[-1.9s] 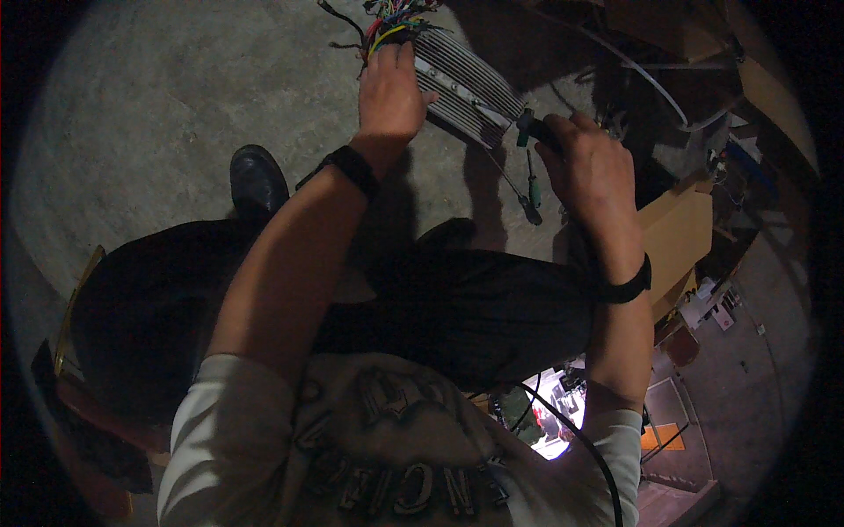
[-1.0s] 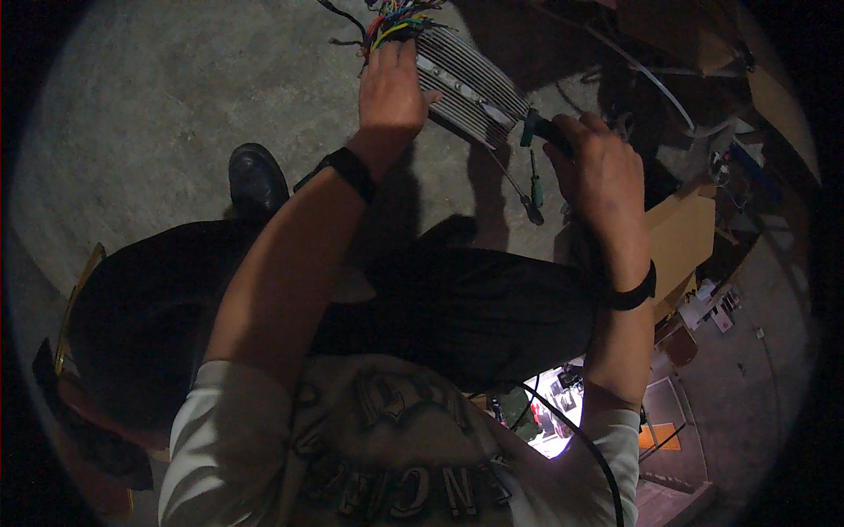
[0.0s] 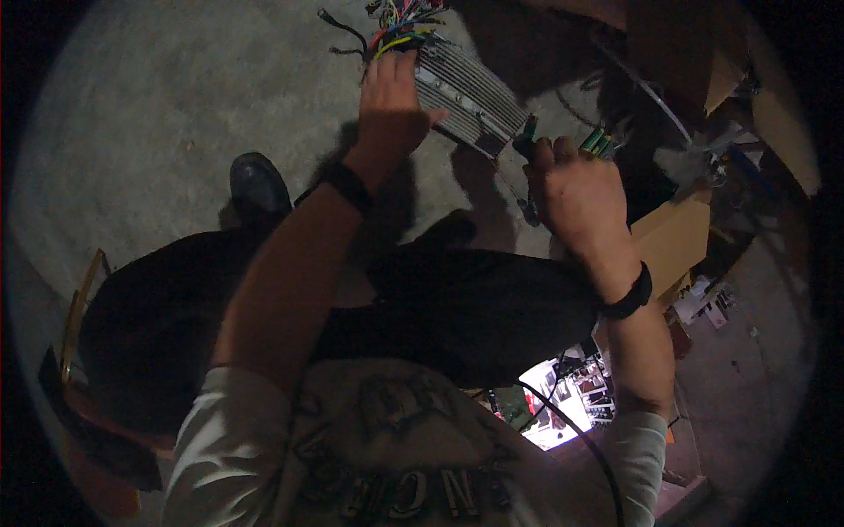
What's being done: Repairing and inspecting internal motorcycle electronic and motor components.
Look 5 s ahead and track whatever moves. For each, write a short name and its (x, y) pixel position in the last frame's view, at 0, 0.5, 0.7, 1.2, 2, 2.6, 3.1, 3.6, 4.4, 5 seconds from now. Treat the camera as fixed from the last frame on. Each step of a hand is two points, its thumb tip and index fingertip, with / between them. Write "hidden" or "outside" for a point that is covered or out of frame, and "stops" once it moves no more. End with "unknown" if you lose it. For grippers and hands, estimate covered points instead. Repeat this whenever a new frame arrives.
red and black handled screwdriver: (524, 145) (523, 143) (524, 144) (530, 132) (528, 145) (528, 144) (554, 176) (505, 206) (485, 203) (478, 199)
left hand: (442, 110)/(414, 53) (443, 112)/(418, 57) (443, 112)/(419, 58) (440, 110)/(416, 55) (444, 109)/(418, 55) (445, 112)/(416, 57) (450, 113)/(455, 78) (465, 115)/(466, 100) stops
right hand: (547, 172)/(548, 153) (537, 168)/(549, 157) (533, 166)/(547, 159) (539, 146)/(550, 141) (539, 159)/(548, 165) (530, 143)/(553, 155) (565, 188)/(563, 191) (508, 222)/(503, 213) (494, 226)/(499, 215) (480, 215)/(488, 203)

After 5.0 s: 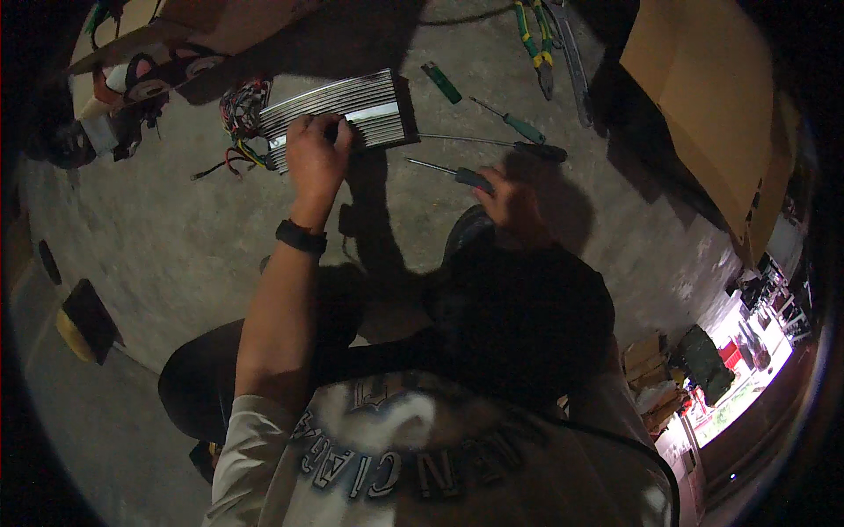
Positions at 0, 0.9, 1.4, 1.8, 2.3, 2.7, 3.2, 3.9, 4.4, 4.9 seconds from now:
red and black handled screwdriver: (462, 175) (374, 110) (352, 106) (348, 112) (350, 115) (344, 119) (349, 114) (306, 127) (328, 134) (320, 122)
left hand: (345, 124)/(336, 120) (332, 149)/(311, 134) (332, 146)/(314, 128) (333, 146)/(314, 127) (333, 146)/(314, 127) (335, 146)/(318, 130) (334, 145)/(315, 127) (336, 144)/(316, 126) (341, 147)/(319, 129) (360, 135)/(341, 110)
right hand: (475, 189)/(477, 171) (390, 104)/(403, 86) (362, 98)/(372, 82) (363, 108)/(371, 86) (366, 113)/(372, 91) (365, 126)/(358, 100) (348, 109)/(385, 93) (293, 117)/(336, 100) (348, 147)/(351, 124) (319, 125)/(349, 101)

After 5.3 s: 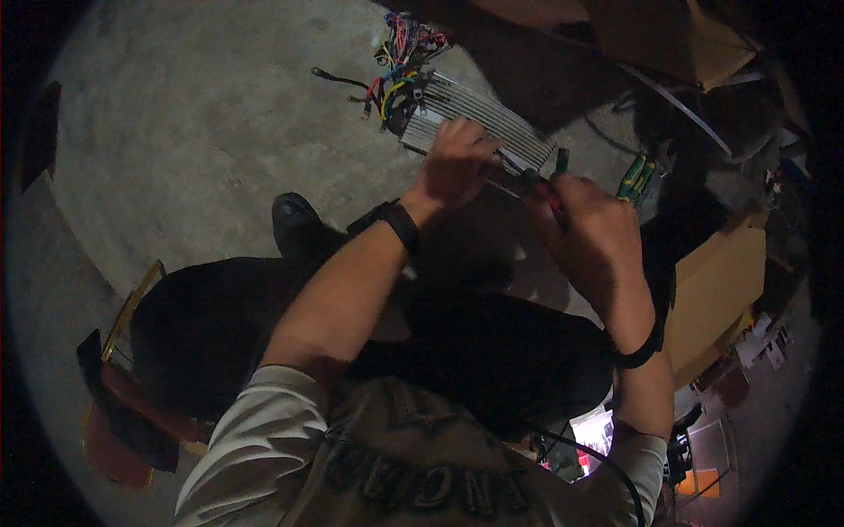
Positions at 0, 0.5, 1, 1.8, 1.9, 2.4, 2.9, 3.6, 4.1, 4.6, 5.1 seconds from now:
red and black handled screwdriver: (533, 180) (535, 184) (530, 192) (525, 188) (529, 186) (524, 184) (520, 177) (541, 186) (543, 194) (541, 192) (565, 211)
right hand: (537, 201)/(558, 197) (538, 202)/(556, 205) (534, 208)/(561, 207) (520, 209)/(549, 202) (531, 202)/(561, 204) (511, 223)/(536, 207) (517, 208)/(533, 193) (543, 201)/(560, 175) (542, 207)/(556, 183) (546, 209)/(547, 183) (571, 227)/(559, 202)

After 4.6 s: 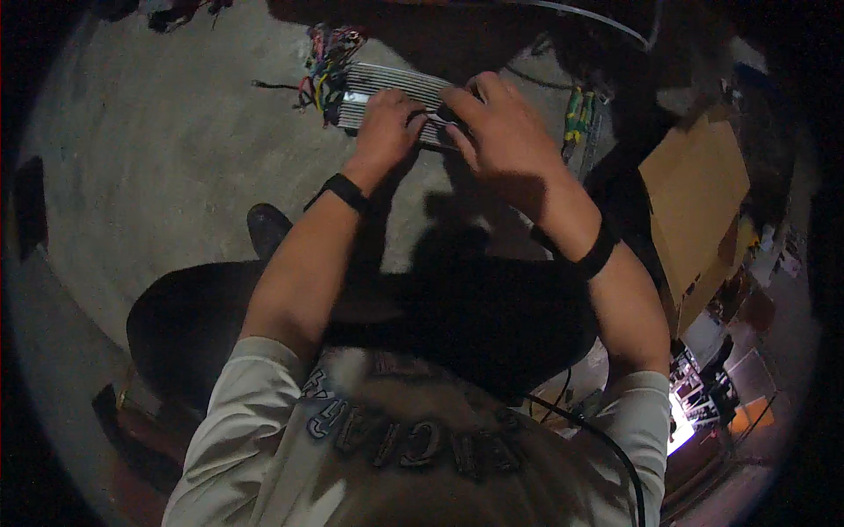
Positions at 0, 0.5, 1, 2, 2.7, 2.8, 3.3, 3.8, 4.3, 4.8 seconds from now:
red and black handled screwdriver: (448, 115) (466, 117) (570, 128) (487, 193) (480, 196) stops
small green screwdriver: hidden hidden hidden (561, 184) (561, 184) (561, 184) (561, 184) (561, 184) (561, 184) (545, 176)
small metal screw: hidden hidden (425, 84) (437, 100) (466, 136) (471, 146) (488, 170) (485, 172) (476, 170) hidden
left hand: (425, 118)/(422, 109) (422, 116)/(416, 108) (416, 84)/(420, 77) (427, 95)/(435, 97) (458, 133)/(463, 134) (464, 144)/(467, 144) (482, 165)/(483, 169) (480, 170)/(479, 171) (471, 169)/(470, 167) (465, 166)/(465, 163)
right hand: (461, 129)/(454, 108) (482, 130)/(463, 113) (588, 140)/(591, 120) (502, 206)/(506, 194) (500, 179)/(505, 156) (492, 177)/(495, 152) (496, 178)/(497, 167) (492, 173)/(484, 173) (484, 172)/(477, 170) (516, 172)/(520, 167)

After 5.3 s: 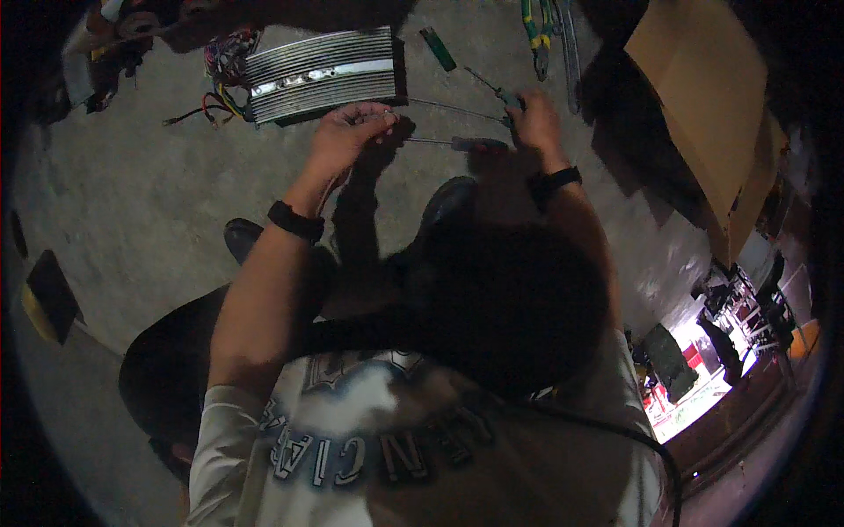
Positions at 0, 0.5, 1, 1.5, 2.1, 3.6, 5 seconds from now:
small green screwdriver: (501, 92) (515, 98) stops
long black screwdriver: (481, 115) (481, 115) (481, 115) (481, 121) (507, 125) (496, 70) (436, 64)
left hand: (390, 116)/(391, 113) (385, 121)/(386, 112) (362, 116)/(369, 112) (352, 117)/(358, 115) (342, 108)/(348, 108) (261, 101)/(285, 112) (254, 109)/(260, 110)
right hand: (510, 109)/(517, 95) (519, 113)/(528, 98) (528, 113)/(535, 99) (523, 140)/(523, 128) (564, 152)/(556, 139) (481, 121)/(470, 113) (423, 87)/(415, 74)

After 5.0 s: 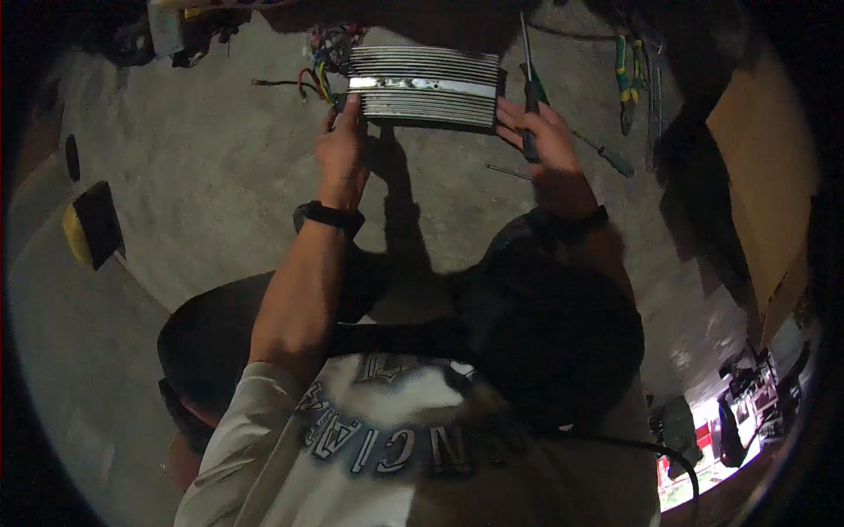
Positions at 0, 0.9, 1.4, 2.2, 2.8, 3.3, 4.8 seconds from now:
finned metal motor controller with wires: (422, 86) (414, 72) (415, 73) (447, 81) (447, 79) (430, 76) (420, 87)
long black screwdriver: (530, 92) (515, 87) (511, 97) (507, 138) (496, 152) (504, 125) (524, 107)
left hand: (348, 99)/(352, 101) (363, 72)/(320, 65) (371, 67)/(318, 55) (413, 106)/(355, 61) (419, 112)/(362, 61) (384, 80)/(337, 47) (365, 76)/(355, 76)
right hand: (517, 114)/(509, 98) (506, 115)/(498, 107) (503, 129)/(501, 125) (492, 150)/(488, 129) (480, 163)/(475, 146) (490, 143)/(485, 134) (518, 133)/(514, 129)

